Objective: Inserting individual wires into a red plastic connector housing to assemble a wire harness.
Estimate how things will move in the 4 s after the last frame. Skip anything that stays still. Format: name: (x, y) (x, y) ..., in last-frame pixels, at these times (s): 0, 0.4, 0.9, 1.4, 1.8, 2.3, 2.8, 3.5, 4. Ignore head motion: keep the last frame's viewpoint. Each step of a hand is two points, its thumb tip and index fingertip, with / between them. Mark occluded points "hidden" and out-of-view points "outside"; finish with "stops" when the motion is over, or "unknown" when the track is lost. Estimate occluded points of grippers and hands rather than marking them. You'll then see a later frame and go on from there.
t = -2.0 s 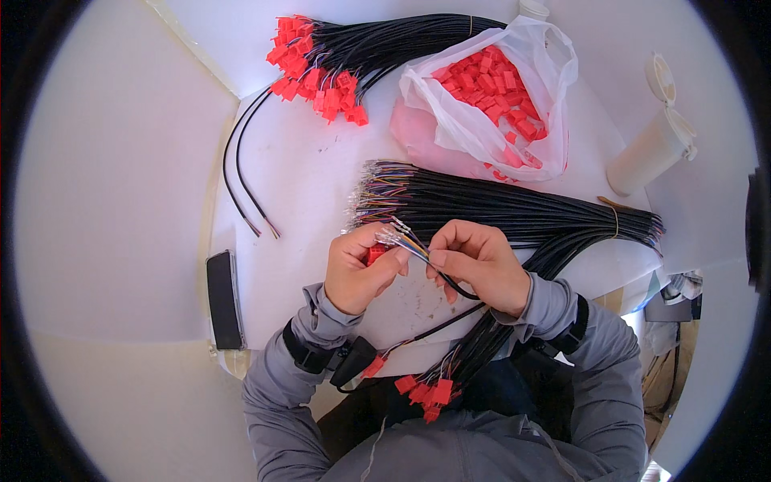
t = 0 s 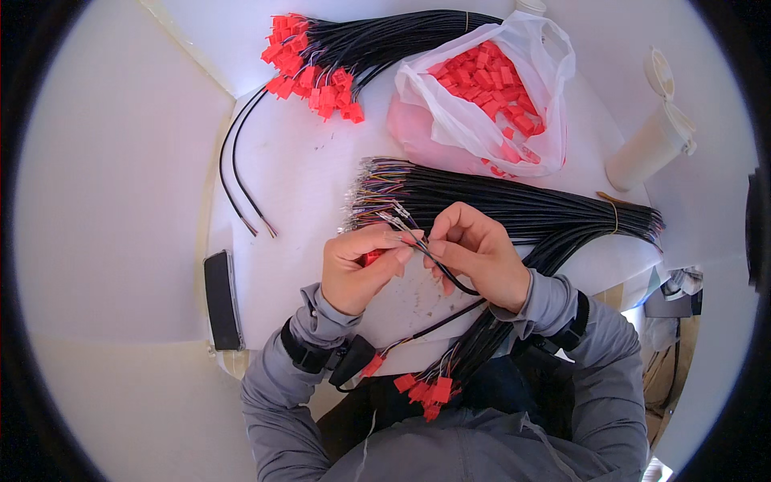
black cable with colored wire ends: (453, 280) (420, 246) (458, 272) (459, 279) (456, 250) (454, 247) (454, 243) (454, 249) (455, 249)
left hand: (404, 253)/(412, 244) (409, 253)/(417, 237) (397, 239)/(408, 228) (397, 239)/(407, 226) (405, 245)/(409, 232) (398, 243)/(402, 237) (400, 243)/(407, 236) (409, 248)/(405, 240) (408, 253)/(405, 247)

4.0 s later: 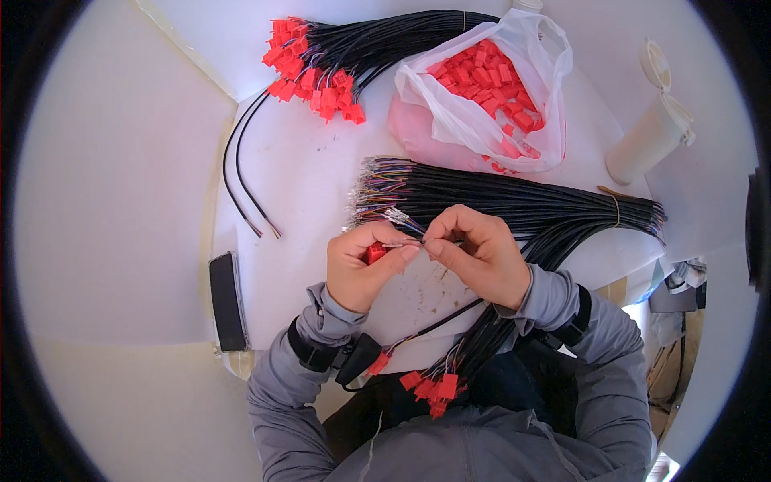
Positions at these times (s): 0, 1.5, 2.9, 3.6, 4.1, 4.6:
red plastic connector housing: (376, 252) (380, 231) (395, 226) (397, 226) (399, 230) (392, 223)
black cable with colored wire ends: (458, 245) (477, 215) (468, 235) stops
left hand: (412, 249)/(408, 244) (403, 242)/(394, 209) (399, 242)/(388, 213) (401, 240)/(391, 215) (402, 242)/(390, 219) (394, 236)/(382, 210)
right hand: (432, 247)/(434, 241) (445, 222)/(451, 219) (446, 238)/(447, 229) (438, 240)/(440, 229) (436, 244)/(436, 233) (443, 233)/(448, 230)

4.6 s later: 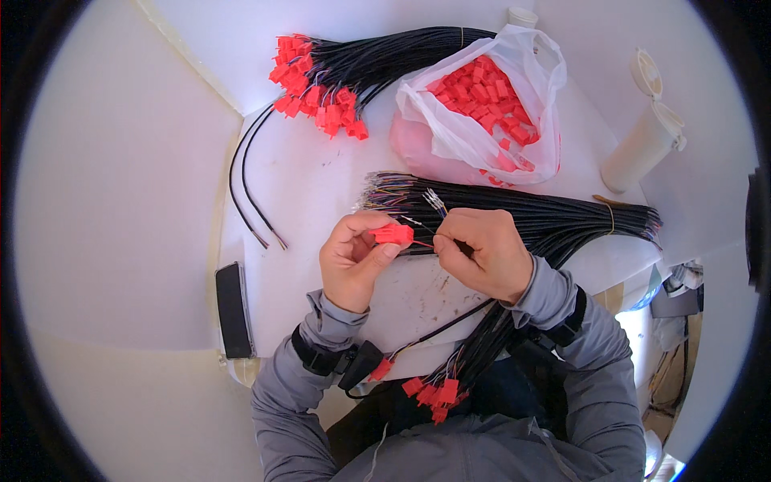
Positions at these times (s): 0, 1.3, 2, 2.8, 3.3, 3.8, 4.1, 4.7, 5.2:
red plastic connector housing: (394, 235) (403, 241) (412, 251) (414, 255) (401, 244) (402, 241) (403, 245) (394, 241) (371, 254)
black cable with colored wire ends: (463, 247) (470, 292) (475, 297) (478, 299) (471, 292) (459, 255) (457, 257) (463, 283) (454, 283)
left hand: (396, 247)/(385, 223) (401, 253)/(395, 226) (414, 264)/(405, 239) (414, 266)/(406, 242) (401, 256)/(394, 231) (405, 254)/(395, 227) (405, 257)/(395, 231) (396, 252)/(387, 226) (394, 249)/(388, 234)
right hand: (442, 244)/(447, 241) (455, 259)/(469, 256) (468, 265)/(481, 262) (470, 273)/(487, 263) (447, 255)/(448, 248) (445, 258)/(449, 251) (447, 262)/(450, 254) (439, 257)/(444, 244) (435, 258)/(439, 234)

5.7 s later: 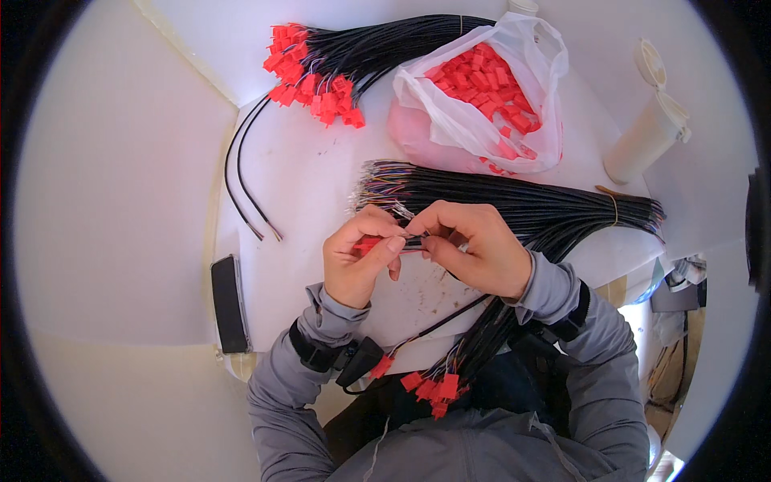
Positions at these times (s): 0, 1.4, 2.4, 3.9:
red plastic connector housing: (366, 246) (385, 233) (396, 236) (394, 231)
left hand: (395, 238)/(395, 234) (379, 237)/(382, 216) (392, 240)/(396, 221) (389, 232)/(405, 223)
right hand: (429, 245)/(419, 231) (441, 223)/(448, 224) (436, 252)/(441, 251) (430, 248)/(436, 244)

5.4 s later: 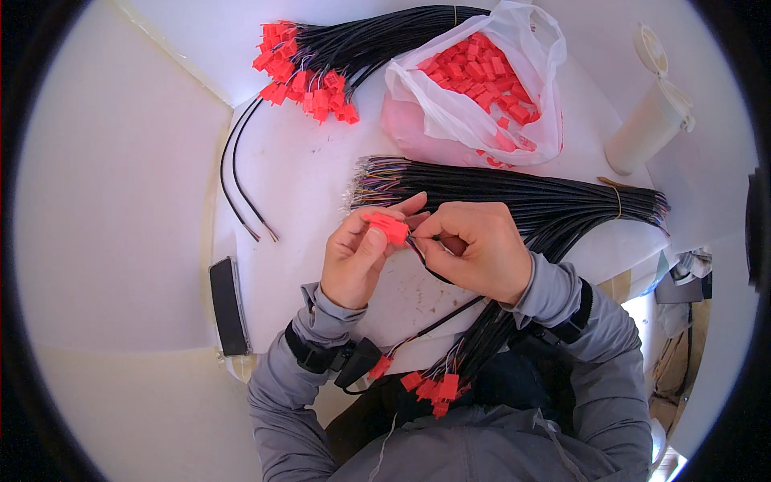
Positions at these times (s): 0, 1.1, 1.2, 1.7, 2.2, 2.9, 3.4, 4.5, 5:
red plastic connector housing: (389, 228) (377, 242) (371, 235) (369, 232) (369, 232) (370, 237) (367, 239) (376, 244) (368, 225)
black cable with colored wire ends: (438, 277) (443, 264) (445, 265) (446, 265) (448, 265) (447, 270) (446, 273) (444, 271) (448, 259)
left hand: (375, 230)/(401, 214) (367, 255)/(385, 225) (361, 247)/(380, 218) (357, 240)/(378, 215) (355, 241)/(376, 215) (357, 246)/(377, 217) (349, 248)/(375, 220) (365, 256)/(384, 229) (354, 228)/(378, 210)
right hand: (431, 248)/(433, 238) (420, 238)/(424, 238) (422, 232)/(426, 233) (426, 227)/(424, 230) (426, 222)/(423, 223) (425, 233)/(423, 236) (424, 233)/(423, 238) (426, 241)/(429, 240) (437, 216)/(437, 218)

